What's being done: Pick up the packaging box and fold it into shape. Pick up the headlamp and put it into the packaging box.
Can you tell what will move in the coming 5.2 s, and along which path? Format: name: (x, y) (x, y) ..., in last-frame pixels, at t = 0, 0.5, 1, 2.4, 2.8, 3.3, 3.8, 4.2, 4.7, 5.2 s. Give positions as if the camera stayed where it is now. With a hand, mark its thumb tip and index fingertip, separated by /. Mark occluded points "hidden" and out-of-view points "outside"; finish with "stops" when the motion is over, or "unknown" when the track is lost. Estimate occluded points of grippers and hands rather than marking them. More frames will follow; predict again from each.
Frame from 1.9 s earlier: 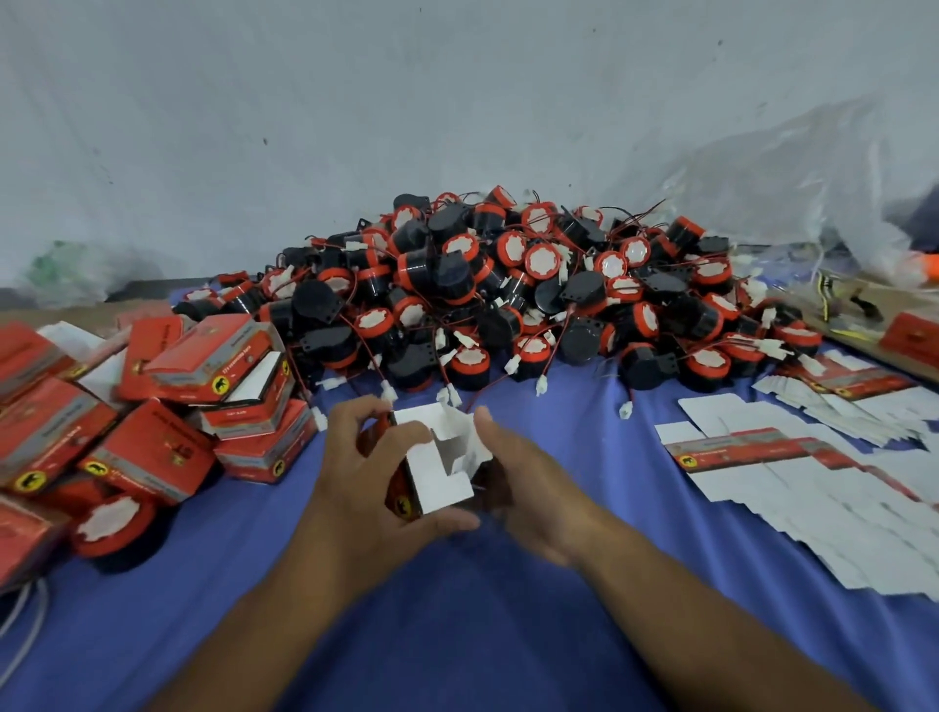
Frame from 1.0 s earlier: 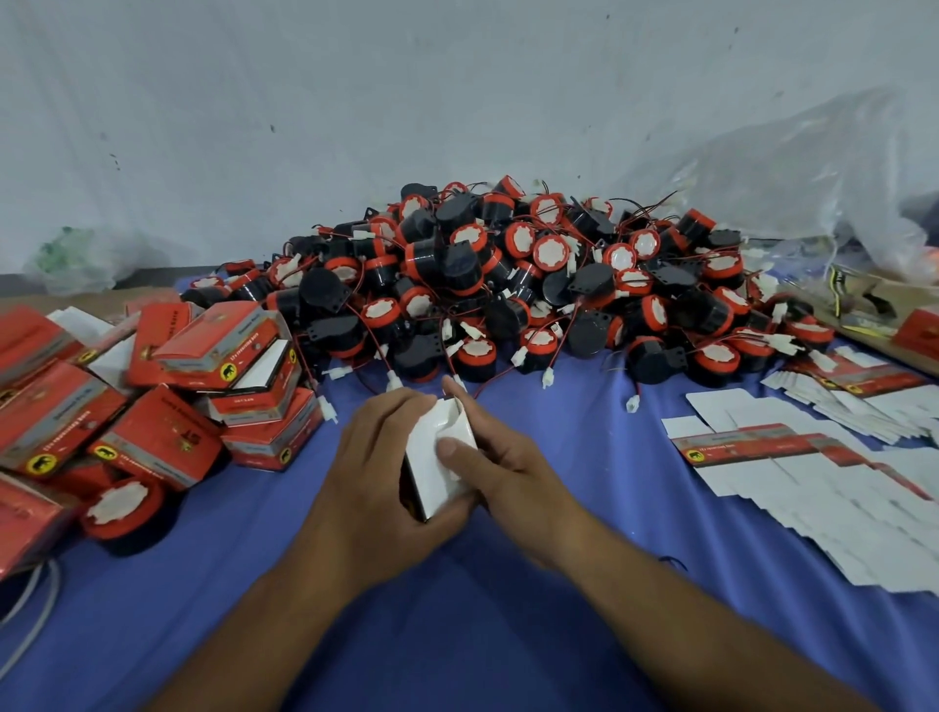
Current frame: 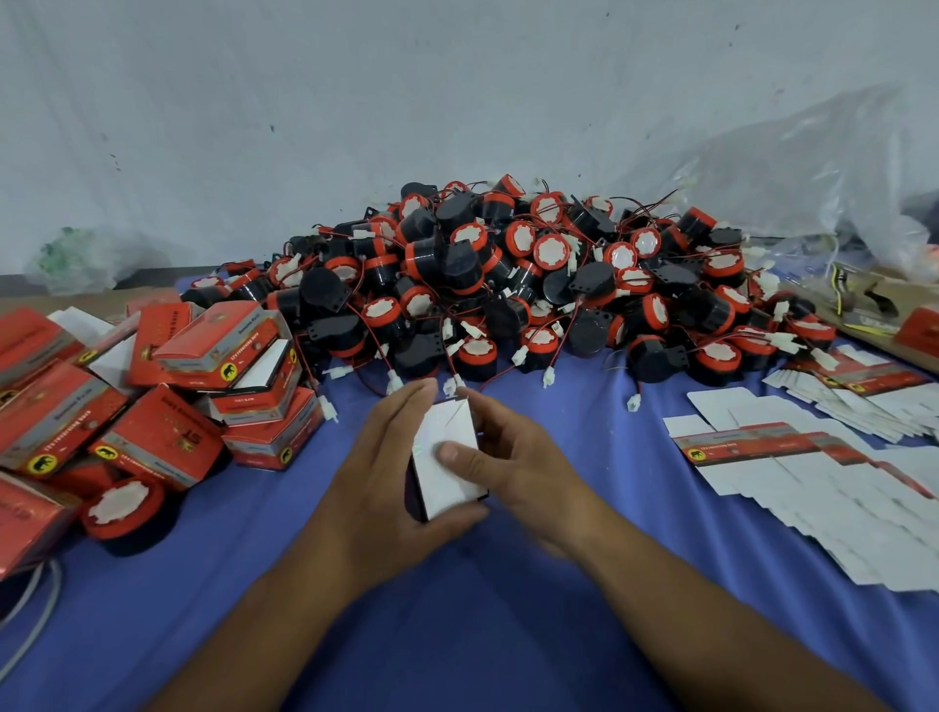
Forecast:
red packaging box: (445, 461) (444, 446) (465, 446) (443, 442) (455, 452) (476, 463) (464, 458) (458, 457) (468, 462) (468, 464)
red and black headlamp: (656, 360) (656, 360) (656, 360) (444, 447) (449, 458) (462, 469) stops
left hand: (482, 493)/(432, 382) (430, 504)/(421, 428) (463, 488)/(436, 455) (451, 489)/(431, 425) (448, 486)/(455, 441) (456, 495)/(465, 451) (448, 491)/(458, 444) (454, 494)/(462, 447) stops
right hand: (436, 451)/(449, 395) (463, 490)/(457, 443) (451, 496)/(476, 459) (417, 457)/(447, 433) (473, 406)/(489, 443) (540, 364)/(549, 325) (477, 426)/(487, 431) (495, 427)/(507, 440) (517, 451)/(519, 471) (495, 447)/(499, 428)

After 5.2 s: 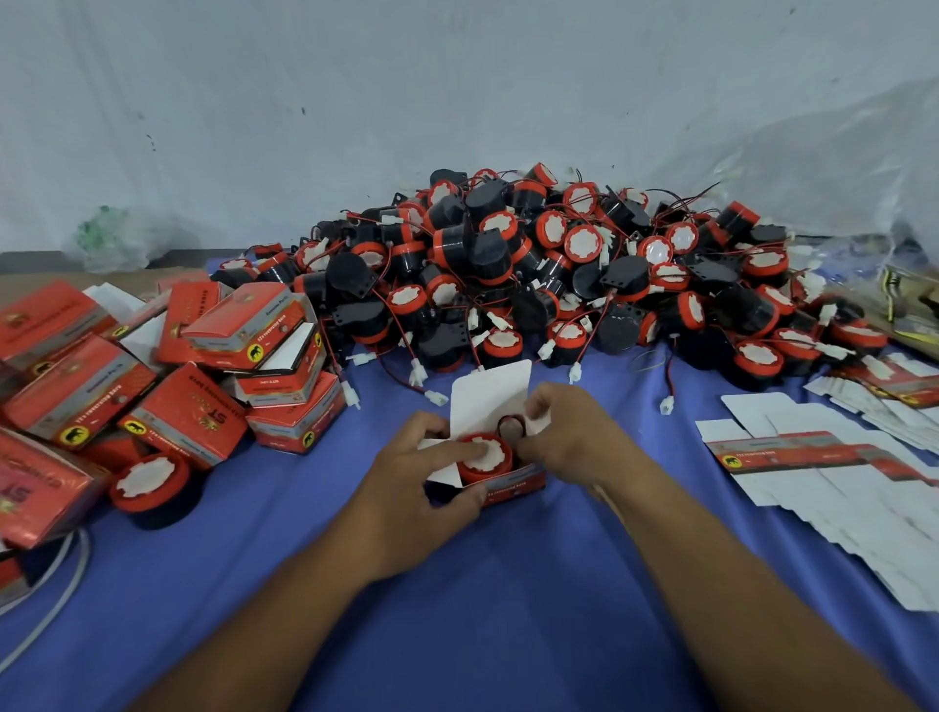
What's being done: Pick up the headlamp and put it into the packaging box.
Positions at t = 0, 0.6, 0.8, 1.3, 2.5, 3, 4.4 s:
red packaging box: (491, 458) (485, 443) (481, 443) (456, 429) (450, 451) (454, 460) (450, 474)
red and black headlamp: (483, 457) (470, 439) (470, 439) hidden hidden hidden hidden
left hand: (479, 489)/(487, 444) (470, 466)/(429, 398) (461, 458)/(441, 396) (441, 437)/(456, 418) (457, 449)/(472, 426) (452, 453)/(460, 419) (431, 466)/(451, 431)
right hand: (519, 442)/(524, 423) (502, 412)/(549, 375) (494, 405)/(531, 398) (470, 417)/(473, 406) (458, 427)/(460, 434) (470, 445)/(461, 425) (465, 454)/(450, 428)

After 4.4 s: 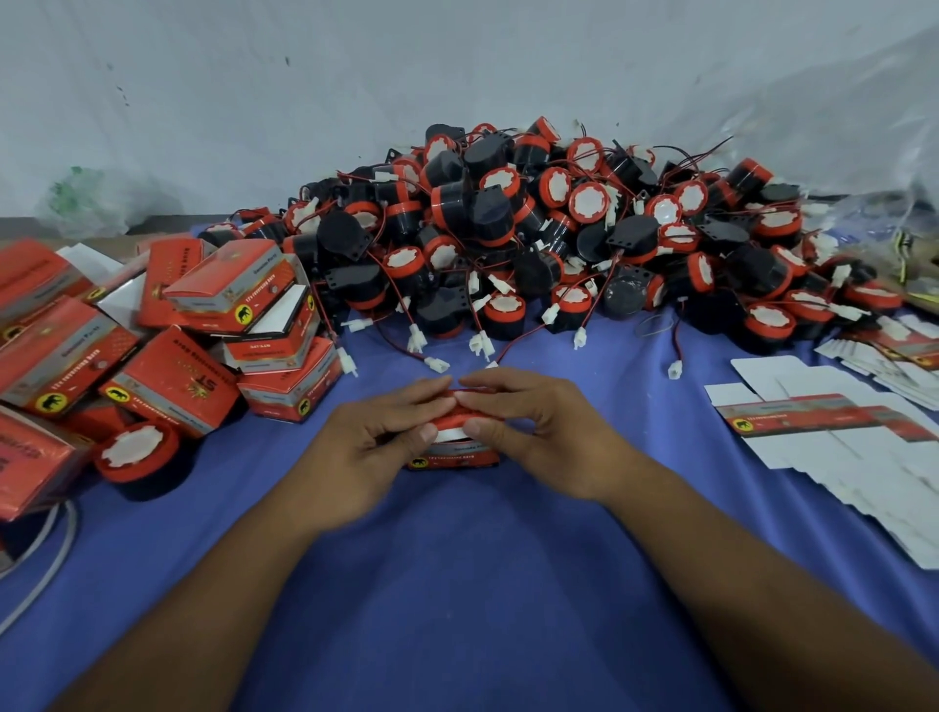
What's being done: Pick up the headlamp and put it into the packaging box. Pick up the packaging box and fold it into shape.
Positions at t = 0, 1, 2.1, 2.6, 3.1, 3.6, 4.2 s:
red packaging box: (455, 439) (451, 413) (155, 249) (87, 256) stops
red packaging box: (792, 415) (792, 415) (792, 415) (792, 415) (785, 417) (778, 418) (738, 363)
left hand: (434, 431)/(454, 395) (436, 446)/(438, 386) (181, 248)/(133, 207) (403, 383)/(404, 379) (436, 434)/(442, 434) (436, 434)/(443, 433) (438, 433)/(449, 417)
right hand: (469, 418)/(454, 392) (462, 428)/(445, 383) (466, 424)/(459, 404) (645, 380)/(676, 349) (716, 391)/(739, 389) (737, 389)/(802, 376) (747, 287)/(789, 253)

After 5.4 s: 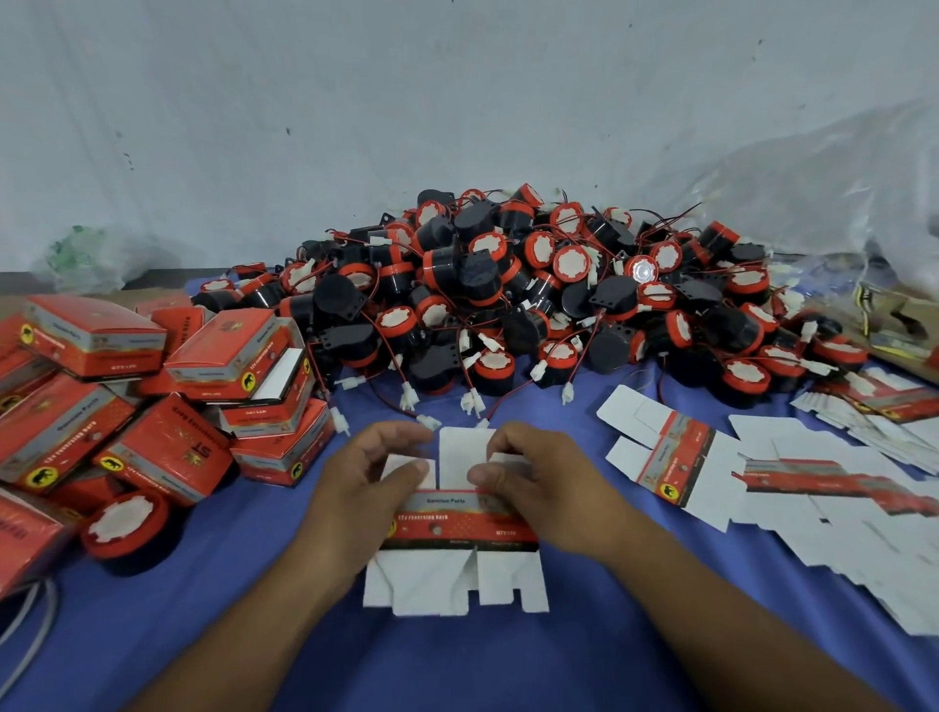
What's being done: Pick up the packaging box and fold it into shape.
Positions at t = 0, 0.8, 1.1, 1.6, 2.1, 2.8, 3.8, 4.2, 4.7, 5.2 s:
red packaging box: (455, 521) (501, 474) (443, 462) (452, 502) (475, 494) (451, 465) (468, 485) (456, 447) (464, 428) (464, 448)
left hand: (426, 455)/(430, 432) (476, 522)/(489, 456) (418, 459)/(429, 427) (426, 516)/(455, 440) (471, 477)/(484, 438) (402, 427)/(456, 419) (436, 452)/(460, 435) (418, 435)/(415, 404) (475, 482)/(411, 390) (476, 487)/(437, 398)
right hand: (468, 465)/(493, 472) (527, 401)/(523, 410) (475, 452)/(459, 439) (472, 493)/(468, 416) (477, 448)/(467, 426) (461, 470)/(447, 428) (474, 461)/(457, 442) (471, 444)/(459, 413) (470, 438)/(460, 426) (471, 436)/(464, 416)

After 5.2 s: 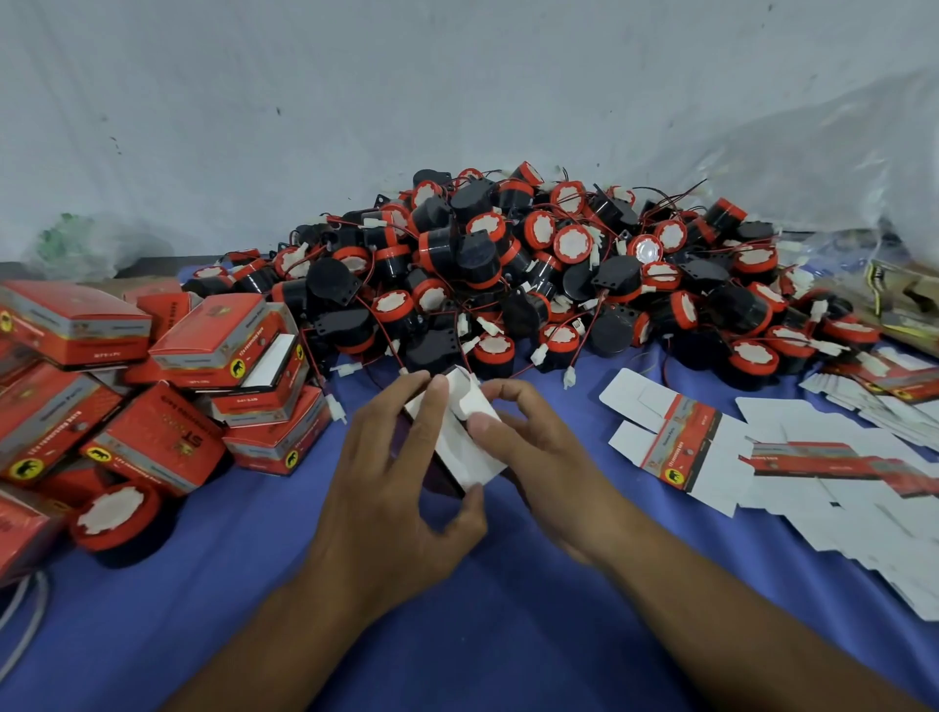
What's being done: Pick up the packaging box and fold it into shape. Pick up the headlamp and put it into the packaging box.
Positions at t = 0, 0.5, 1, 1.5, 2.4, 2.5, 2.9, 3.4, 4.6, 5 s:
red and black headlamp: (559, 344) (559, 344) (559, 344) (559, 344) (559, 344) (559, 344) (559, 344) (558, 339) (642, 400) (595, 339)
left hand: (474, 474)/(433, 383) (483, 461)/(429, 387) (476, 461)/(417, 387) (480, 461)/(424, 389) (431, 480)/(419, 433) (428, 491)/(425, 441) (441, 466)/(432, 456) (438, 467)/(421, 420) (444, 479)/(423, 419) (449, 483)/(429, 421)
right hand: (468, 422)/(461, 401) (464, 428)/(455, 368) (456, 428)/(460, 358) (465, 426)/(463, 359) (469, 471)/(494, 416) (466, 465)/(494, 418) (513, 395)/(516, 410) (532, 357)/(527, 347) (636, 423)/(649, 363) (610, 337)/(616, 307)

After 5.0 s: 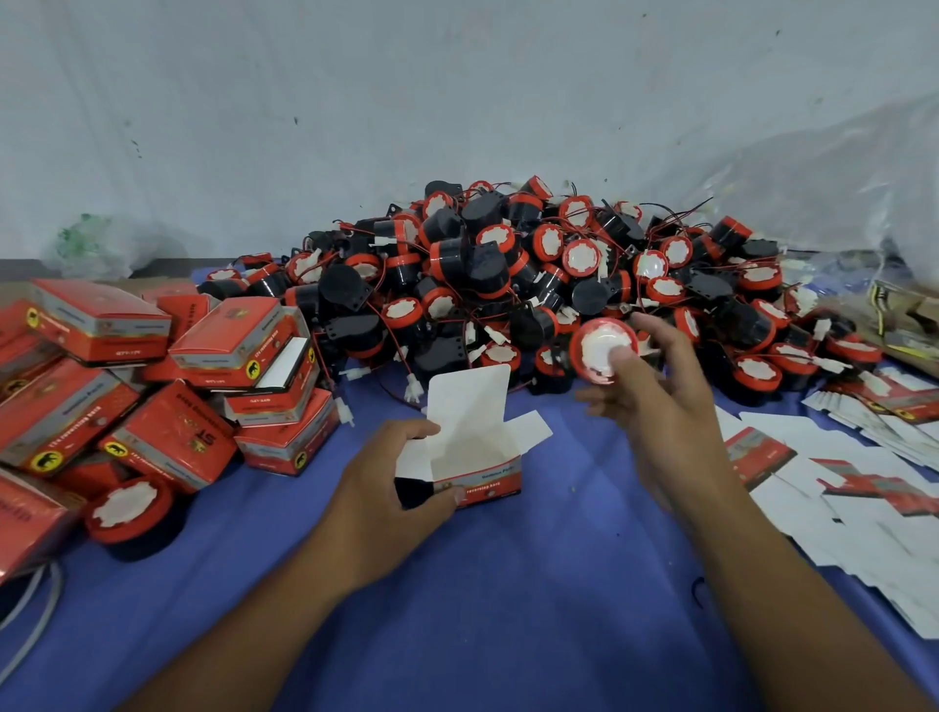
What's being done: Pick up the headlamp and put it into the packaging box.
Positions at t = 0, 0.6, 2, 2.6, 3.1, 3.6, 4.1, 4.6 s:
red packaging box: (475, 452) (486, 473) (483, 505) (479, 489) (491, 481) (505, 486) (499, 504) (498, 503)
red and black headlamp: (602, 351) (506, 443) hidden hidden hidden (518, 481) hidden hidden
left hand: (455, 488)/(436, 426) (472, 493)/(477, 457) (482, 476)/(455, 485) (462, 482)/(439, 459) (495, 485)/(491, 469) (485, 476)/(500, 493) (465, 496)/(491, 465) (478, 496)/(489, 454)
right hand: (617, 349)/(622, 320) (499, 427)/(501, 428) (472, 430)/(478, 425) (470, 470)/(465, 470) (488, 499)/(501, 526) (558, 436)/(550, 431) (509, 495)/(488, 466) (504, 487)/(483, 456)

